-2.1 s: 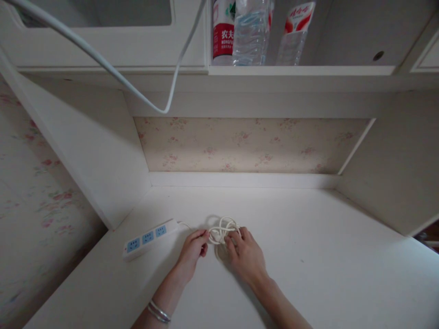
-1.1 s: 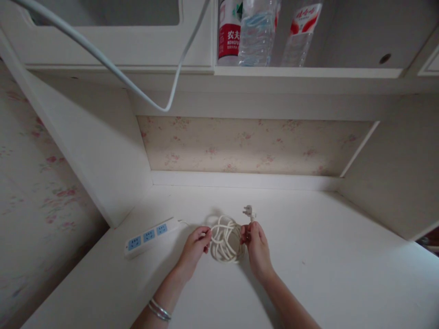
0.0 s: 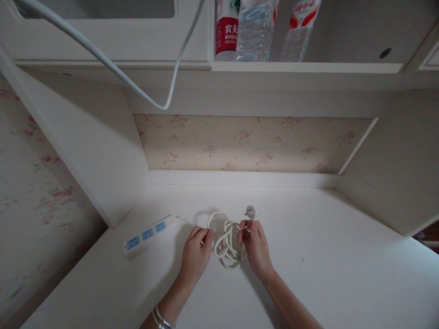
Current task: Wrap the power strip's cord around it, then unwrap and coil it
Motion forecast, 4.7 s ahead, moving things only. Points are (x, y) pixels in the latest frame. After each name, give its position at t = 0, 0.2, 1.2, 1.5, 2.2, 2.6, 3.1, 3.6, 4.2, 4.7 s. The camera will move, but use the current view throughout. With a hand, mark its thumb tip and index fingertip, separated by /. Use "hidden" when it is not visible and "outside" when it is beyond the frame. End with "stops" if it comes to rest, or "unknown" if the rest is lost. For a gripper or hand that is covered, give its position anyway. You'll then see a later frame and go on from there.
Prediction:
white power strip with cord: (226, 243) (227, 240) (231, 248) (229, 250) (228, 250) (227, 249) (228, 251) (224, 251) (221, 251) (217, 242)
left hand: (213, 232)/(215, 240) (220, 233)/(222, 230) (225, 239)/(227, 233) (226, 239)/(230, 229) (224, 241)/(223, 233) (224, 241)/(227, 234) (225, 238)/(228, 234) (224, 237)/(226, 232) (222, 236)/(226, 234) (219, 235)/(224, 237)
right hand: (254, 222)/(244, 229) (245, 227)/(239, 234) (248, 222)/(242, 226) (237, 227)/(232, 232) (234, 229)/(232, 227) (237, 228)/(235, 219) (234, 230)/(232, 227) (230, 234)/(227, 231) (227, 241)/(227, 243) (219, 254)/(219, 260)

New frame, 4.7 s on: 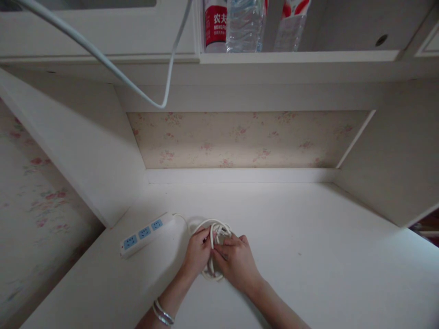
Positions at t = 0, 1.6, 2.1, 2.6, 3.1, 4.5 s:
white power strip with cord: (214, 239) (219, 241) (219, 240) (218, 243) (219, 234) (227, 217)
left hand: (216, 233)/(221, 234) (188, 220)/(187, 220) (204, 236)/(202, 227) (212, 232)/(211, 224) (213, 228)/(217, 227) (196, 221)/(198, 239)
right hand: (216, 251)/(216, 257) (233, 224)/(230, 234) (233, 223)/(228, 229) (224, 235)/(222, 256) (212, 262)/(213, 263) (261, 215)/(259, 216)

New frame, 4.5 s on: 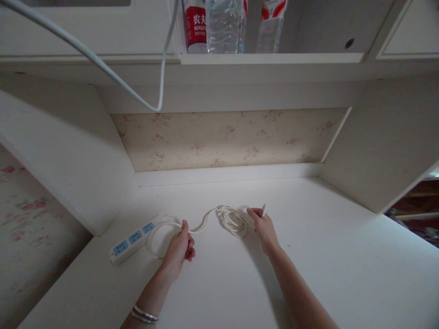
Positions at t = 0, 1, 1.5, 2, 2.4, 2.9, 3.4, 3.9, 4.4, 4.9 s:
white power strip with cord: (218, 216) (214, 239) (218, 244) (217, 248) (216, 255) (211, 242) (206, 230) (210, 240) (214, 245) (212, 245)
left hand: (187, 222)/(190, 240) (206, 236)/(204, 221) (222, 272)/(212, 230) (216, 246)/(206, 241) (213, 254)/(210, 247) (207, 238)/(209, 244) (193, 224)/(200, 232) (205, 231)/(207, 224) (209, 233)/(213, 229) (206, 232)/(210, 230)
right hand: (251, 212)/(249, 213) (259, 212)/(250, 206) (258, 207)/(251, 207) (259, 207)/(252, 207) (256, 208)/(248, 208) (255, 209)/(247, 210) (239, 213)/(235, 217) (226, 223)/(224, 232) (230, 220)/(228, 225) (249, 208)/(244, 205)

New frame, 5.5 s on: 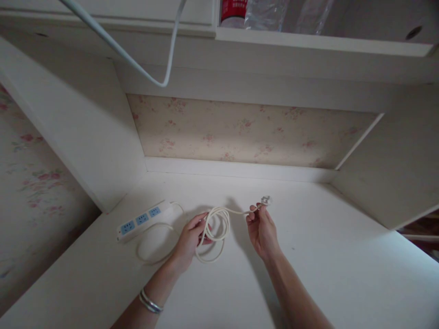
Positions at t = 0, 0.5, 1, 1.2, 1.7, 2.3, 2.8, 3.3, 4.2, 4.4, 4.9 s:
white power strip with cord: (215, 228) (217, 233) (219, 242) (218, 237) (216, 232) (218, 232) (216, 234) (219, 231) (225, 226) (227, 226) (233, 224)
left hand: (208, 220)/(210, 215) (211, 226)/(213, 216) (220, 231)/(219, 221) (218, 227)/(216, 219) (201, 212)/(203, 207) (206, 217)/(208, 210) (198, 212)/(202, 212) (187, 209)/(191, 206) (209, 227)/(214, 220) (211, 228)/(219, 223) (227, 253)/(241, 239)
right hand: (261, 206)/(259, 205) (259, 207)/(257, 207) (247, 211)/(242, 212) (243, 212)/(239, 213) (229, 221)/(225, 217) (230, 223)/(229, 209) (223, 241)/(223, 222) (235, 223)/(235, 223) (201, 267)/(201, 262) (211, 249)/(210, 253) (252, 210)/(245, 204)

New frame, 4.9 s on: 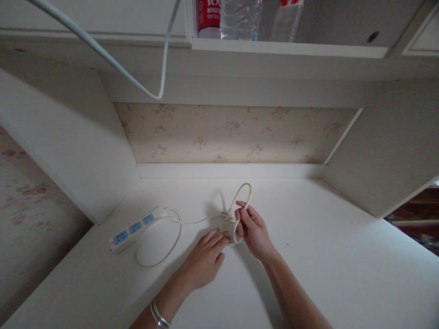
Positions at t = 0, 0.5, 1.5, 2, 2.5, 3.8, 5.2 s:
white power strip with cord: (226, 225) (223, 232) (217, 234) (211, 235) (212, 235) (209, 240) (207, 239)
left hand: (222, 255)/(235, 239) (222, 242)/(222, 241) (207, 228)/(206, 226) (201, 226)/(200, 233) (208, 228)/(210, 231) (202, 229)/(207, 229) (197, 221)/(197, 223)
right hand: (243, 210)/(237, 204) (272, 200)/(269, 195) (233, 212)/(227, 223) (221, 229)/(217, 226) (219, 231)/(215, 233) (221, 270)/(203, 257) (211, 254)/(208, 256)

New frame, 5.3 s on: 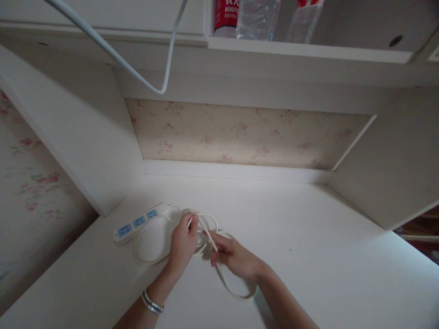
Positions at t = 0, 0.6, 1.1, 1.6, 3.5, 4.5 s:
white power strip with cord: (206, 233) (204, 231) (208, 227) (224, 238) (213, 230) (221, 236)
left hand: (196, 217)/(196, 218) (191, 213)/(192, 219) (198, 216)/(199, 216) (227, 262)/(232, 257) (203, 225)/(207, 222) (214, 236)/(222, 231)
right hand: (214, 258)/(206, 249) (262, 211)/(257, 219) (273, 204)/(268, 205) (251, 208)/(247, 210) (269, 211)/(269, 208) (247, 209)/(241, 203)

